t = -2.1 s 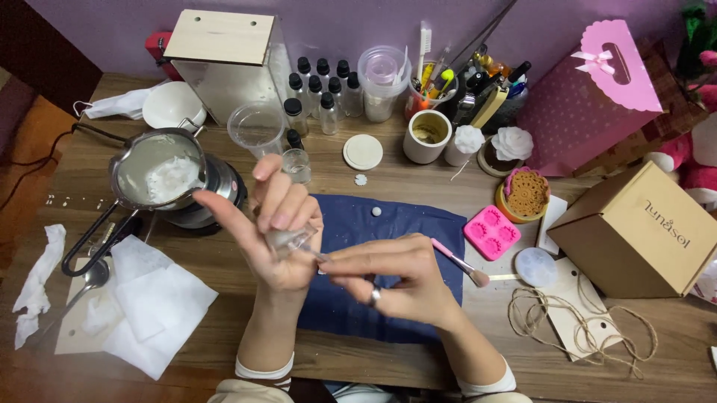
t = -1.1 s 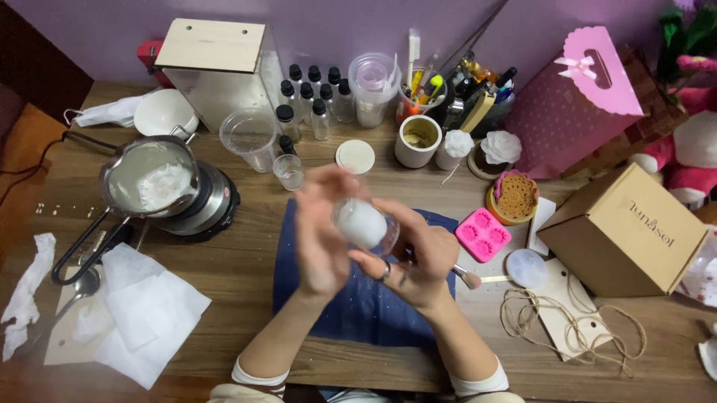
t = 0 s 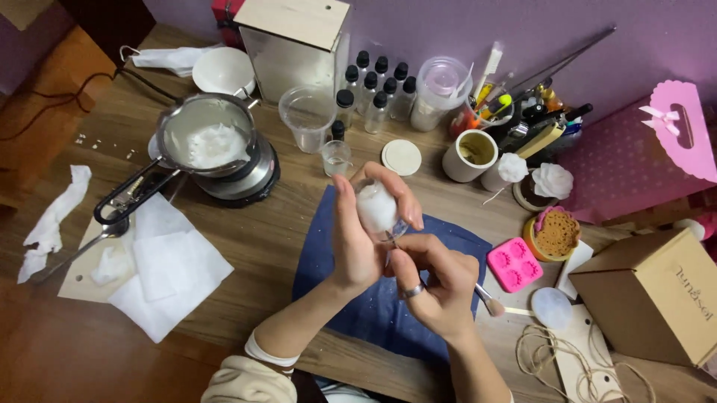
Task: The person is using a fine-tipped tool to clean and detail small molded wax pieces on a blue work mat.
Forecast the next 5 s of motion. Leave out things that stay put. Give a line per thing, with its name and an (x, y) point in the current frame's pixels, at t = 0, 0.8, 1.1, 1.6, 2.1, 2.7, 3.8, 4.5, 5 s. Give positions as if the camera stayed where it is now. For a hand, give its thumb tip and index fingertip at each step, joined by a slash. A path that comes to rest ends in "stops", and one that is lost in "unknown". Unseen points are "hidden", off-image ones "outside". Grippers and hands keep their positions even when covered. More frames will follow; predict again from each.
small clear glass with white wax: (379, 209) (390, 241) (387, 244) (389, 235) (388, 234) (391, 223) (409, 244) (415, 256) (416, 243)
fine-tipped metal sculpting tool: (395, 245) (398, 281) (394, 283) (397, 269) (393, 266) (388, 269) (407, 288) (413, 293) (407, 277)
left hand: (336, 175)/(395, 199) (355, 227)/(410, 234) (352, 224)/(408, 238) (357, 202)/(406, 229) (351, 192)/(405, 229) (358, 195)/(415, 203) (392, 237)/(427, 226) (410, 257)/(431, 239) (402, 231)/(429, 227)
right hand: (396, 255)/(393, 254) (404, 289)/(391, 275) (402, 292)/(387, 276) (401, 275)/(383, 267) (402, 276)/(385, 265) (393, 278)/(379, 270) (416, 295)/(389, 292) (418, 298)/(402, 296) (409, 276)/(391, 275)

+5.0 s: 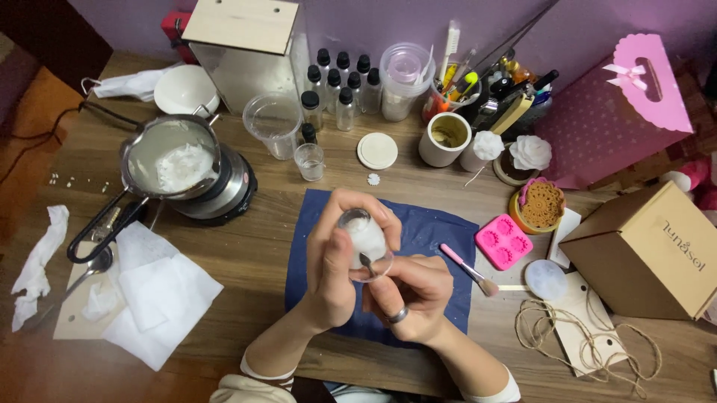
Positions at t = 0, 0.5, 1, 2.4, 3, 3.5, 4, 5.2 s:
small clear glass with white wax: (364, 243) (346, 220) (364, 253) (362, 263) (365, 250) (365, 257) (377, 270) (377, 266)
fine-tipped metal sculpting tool: (372, 275) (369, 266) (383, 299) (378, 291) (374, 279) (370, 302) (378, 305) (379, 293)
left hand: (342, 234)/(381, 223) (325, 224)/(357, 195) (355, 267)/(384, 234) (402, 283)/(387, 245) (338, 247)/(382, 215) (342, 263)/(382, 232) (367, 285)/(395, 248) (360, 278)/(395, 246)
right hand: (373, 274)/(357, 275) (377, 277)/(354, 273) (386, 311)/(368, 306) (384, 297)/(375, 322) (379, 286)/(358, 285) (371, 310)/(346, 300) (380, 314)/(366, 321) (382, 293)/(364, 304)

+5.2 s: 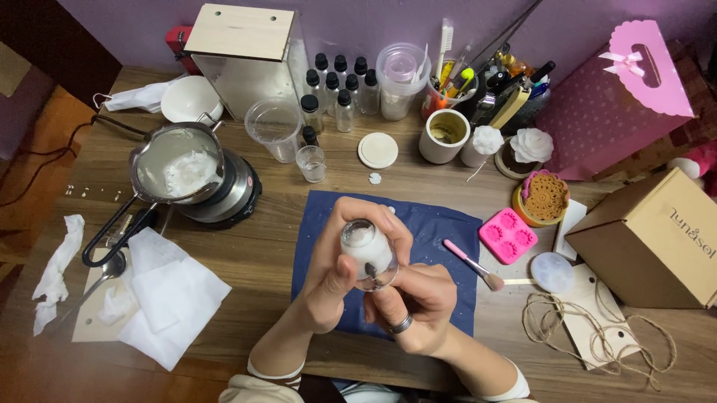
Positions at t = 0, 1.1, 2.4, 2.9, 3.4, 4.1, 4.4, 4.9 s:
small clear glass with white wax: (367, 253) (369, 252) (360, 235) (371, 230) (391, 243) (375, 224) (376, 225) (353, 219)
fine-tipped metal sculpting tool: (376, 283) (375, 293) (376, 267) (376, 274) (391, 281) (382, 255) (385, 254) (370, 266)
left hand: (349, 263)/(386, 235) (351, 266)/(387, 233) (338, 242)/(372, 213) (346, 233)/(397, 196) (376, 262)/(412, 212) (346, 234)/(390, 195) (351, 228)/(393, 183) (326, 226)/(358, 192)
right hand: (378, 283)/(363, 295) (378, 298)/(353, 297) (378, 274)/(360, 274) (377, 279)/(353, 275) (395, 284)/(380, 291) (385, 259)/(369, 260) (389, 260)/(371, 259) (378, 276)/(351, 271)

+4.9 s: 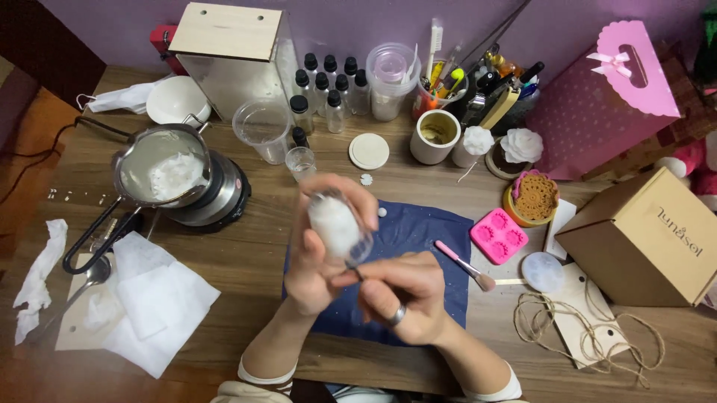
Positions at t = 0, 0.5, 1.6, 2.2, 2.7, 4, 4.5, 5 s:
small clear glass with white wax: (337, 227) (364, 263) (361, 249) (348, 248) (370, 268) (357, 255) (378, 265) (370, 262)
fine-tipped metal sculpting tool: (357, 273) (372, 302) (371, 280) (357, 291) (375, 302) (366, 299) (385, 293) (381, 289)
left hand: (309, 236)/(343, 199) (348, 291)/(374, 235) (337, 258)/(381, 233) (328, 270)/(371, 218) (361, 299)/(394, 251) (346, 283)/(377, 222) (377, 296)/(396, 242) (374, 292)/(390, 238)
right hand: (365, 283)/(338, 278) (375, 309)/(367, 325) (374, 288)/(359, 292) (360, 299)/(336, 299) (374, 306)/(371, 330) (365, 307)/(353, 318) (388, 299)/(380, 331) (386, 296)/(383, 327)

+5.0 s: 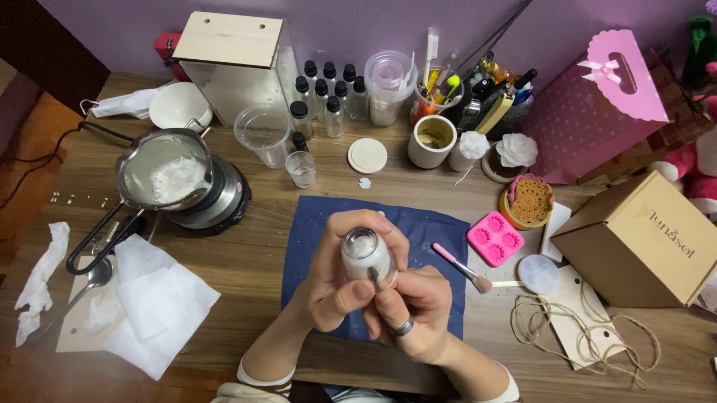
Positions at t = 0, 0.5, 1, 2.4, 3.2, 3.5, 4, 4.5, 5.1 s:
small clear glass with white wax: (366, 257) (352, 241) (368, 240) (353, 229) (345, 222) (352, 229) (354, 244) (352, 235) (353, 232)
fine-tipped metal sculpting tool: (378, 285) (363, 284) (370, 275) (365, 261) (362, 257) (362, 263) (368, 277) (368, 263) (370, 264)
left hand: (370, 286)/(386, 235) (325, 250)/(381, 210) (348, 258)/(391, 215) (337, 250)/(365, 202) (313, 224)/(355, 178) (328, 242)/(372, 195) (339, 267)/(369, 218) (325, 259)/(365, 206) (354, 267)/(382, 198)
right hand: (383, 292)/(379, 324) (370, 294)/(342, 295) (373, 282)/(360, 306) (361, 270)/(359, 296) (361, 264)/(350, 273) (360, 270)/(351, 278) (366, 279)/(358, 290) (366, 265)/(357, 283) (365, 268)/(356, 276)

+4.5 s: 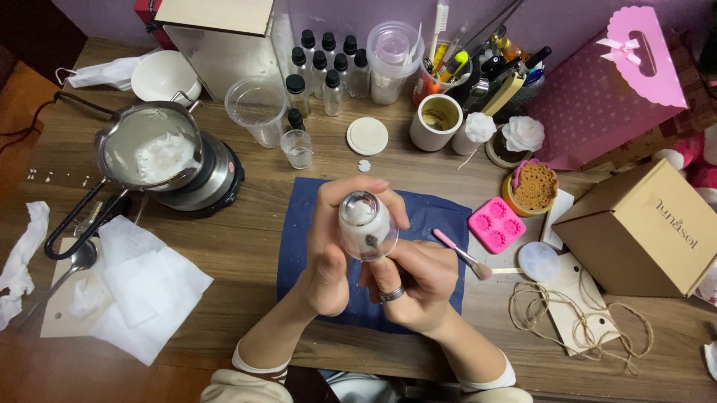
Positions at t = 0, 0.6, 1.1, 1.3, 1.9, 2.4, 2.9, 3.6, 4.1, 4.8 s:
small clear glass with white wax: (365, 224) (365, 220) (373, 237) (373, 236) (371, 219) (384, 216) (380, 219) (374, 234) (377, 239) (376, 232)
fine-tipped metal sculpting tool: (378, 252) (379, 253) (386, 264) (387, 263) (381, 255) (394, 247) (390, 246) (388, 261) (388, 266) (389, 259)
left hand: (336, 251)/(378, 191) (367, 259)/(396, 182) (394, 275)/(398, 202) (387, 275)/(395, 202) (361, 248)/(385, 182) (391, 251)/(394, 185) (385, 250)/(386, 188) (395, 270)/(395, 207) (372, 267)/(395, 202) (373, 265)/(391, 200)
right hand: (376, 256)/(365, 273) (375, 258)/(363, 266) (377, 262)/(370, 270) (380, 260)/(370, 268) (382, 259)/(367, 277) (389, 257)/(373, 247) (389, 258)/(371, 247) (388, 271)/(371, 255) (390, 267)/(380, 293) (388, 266)/(373, 267)

